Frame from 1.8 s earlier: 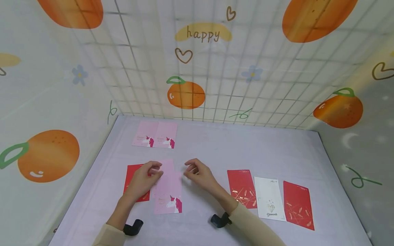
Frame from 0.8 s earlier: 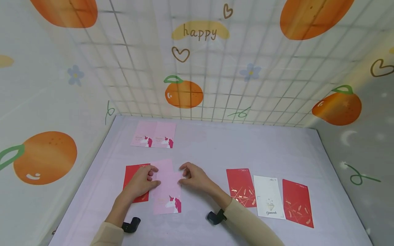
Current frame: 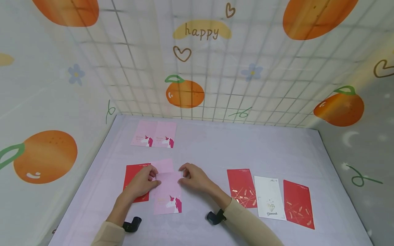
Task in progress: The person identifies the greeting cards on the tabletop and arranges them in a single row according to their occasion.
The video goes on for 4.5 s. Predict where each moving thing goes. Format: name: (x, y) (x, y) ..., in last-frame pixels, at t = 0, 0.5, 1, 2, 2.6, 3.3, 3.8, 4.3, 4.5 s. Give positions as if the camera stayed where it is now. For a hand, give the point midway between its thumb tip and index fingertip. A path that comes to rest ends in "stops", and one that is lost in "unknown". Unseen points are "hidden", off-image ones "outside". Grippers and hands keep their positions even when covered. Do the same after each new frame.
pink unicorn card: (168, 193) (168, 194) (168, 194) (176, 190) (189, 182) (192, 178) (191, 175) (189, 171) (189, 170)
left hand: (158, 179) (159, 180) (159, 180) (167, 174) (178, 180) (180, 183) (178, 181) (177, 177) (176, 177)
right hand: (178, 175) (179, 175) (179, 177) (188, 171) (202, 164) (205, 162) (204, 164) (202, 172) (201, 173)

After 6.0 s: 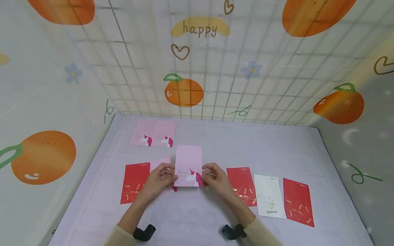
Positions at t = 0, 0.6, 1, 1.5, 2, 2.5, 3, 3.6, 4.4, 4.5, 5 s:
pink unicorn card: (188, 166) (189, 164) (188, 158) (185, 147) (185, 134) (184, 130) (185, 133) stops
left hand: (176, 172) (176, 171) (175, 166) (172, 155) (172, 141) (172, 135) (173, 138) stops
right hand: (201, 172) (201, 170) (200, 164) (196, 153) (195, 140) (194, 134) (195, 138) stops

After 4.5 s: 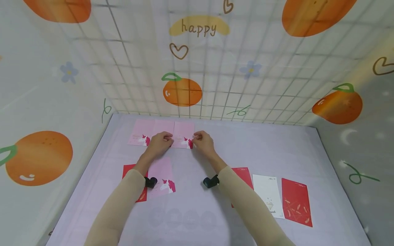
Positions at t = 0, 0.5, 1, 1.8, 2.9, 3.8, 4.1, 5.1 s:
left hand: (172, 138) (170, 140) (167, 150) (167, 166) (155, 167) (148, 164) stops
right hand: (193, 137) (194, 138) (194, 148) (196, 162) (184, 159) (172, 155) (169, 158) (167, 162)

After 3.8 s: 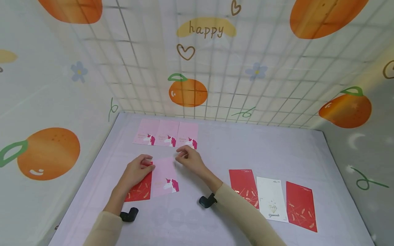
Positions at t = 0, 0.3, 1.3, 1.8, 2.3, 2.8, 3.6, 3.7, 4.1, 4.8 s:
pink unicorn card: (164, 176) (164, 176) (164, 176) (164, 177) (165, 177) (172, 176) (179, 177) (180, 178) (189, 180) (203, 184)
left hand: (152, 163) (153, 164) (154, 165) (154, 166) (154, 164) (158, 162) (166, 161) (168, 161) (176, 163) (190, 166)
right hand: (176, 155) (173, 158) (171, 161) (172, 161) (175, 159) (180, 157) (188, 158) (190, 158) (200, 160) (213, 166)

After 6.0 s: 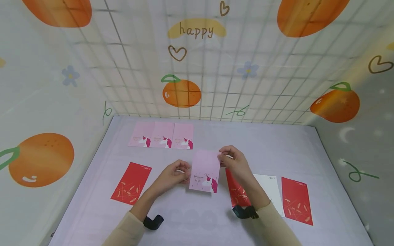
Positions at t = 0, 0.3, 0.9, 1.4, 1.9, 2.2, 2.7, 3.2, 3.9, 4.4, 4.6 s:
pink unicorn card: (205, 171) (207, 168) (206, 168) (204, 163) (200, 159) (200, 159) (201, 159) (202, 153) (203, 137) (204, 131) (204, 133)
left hand: (189, 171) (190, 175) (191, 176) (190, 174) (187, 171) (187, 170) (187, 169) (188, 163) (190, 146) (191, 140) (192, 140)
right hand: (218, 153) (219, 151) (219, 149) (216, 155) (213, 164) (212, 165) (213, 165) (213, 160) (214, 143) (213, 137) (214, 138)

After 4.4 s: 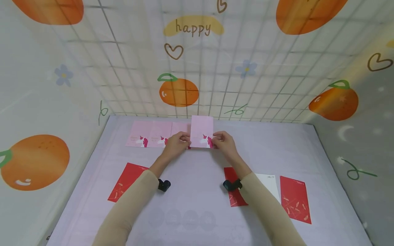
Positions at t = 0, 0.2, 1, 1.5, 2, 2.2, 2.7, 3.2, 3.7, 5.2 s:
left hand: (189, 139) (190, 140) (191, 144) (191, 144) (191, 144) (192, 146) (192, 153) (190, 165) (189, 176) (147, 169)
right hand: (211, 137) (212, 137) (212, 141) (211, 140) (211, 140) (213, 140) (217, 146) (222, 156) (222, 165) (176, 165)

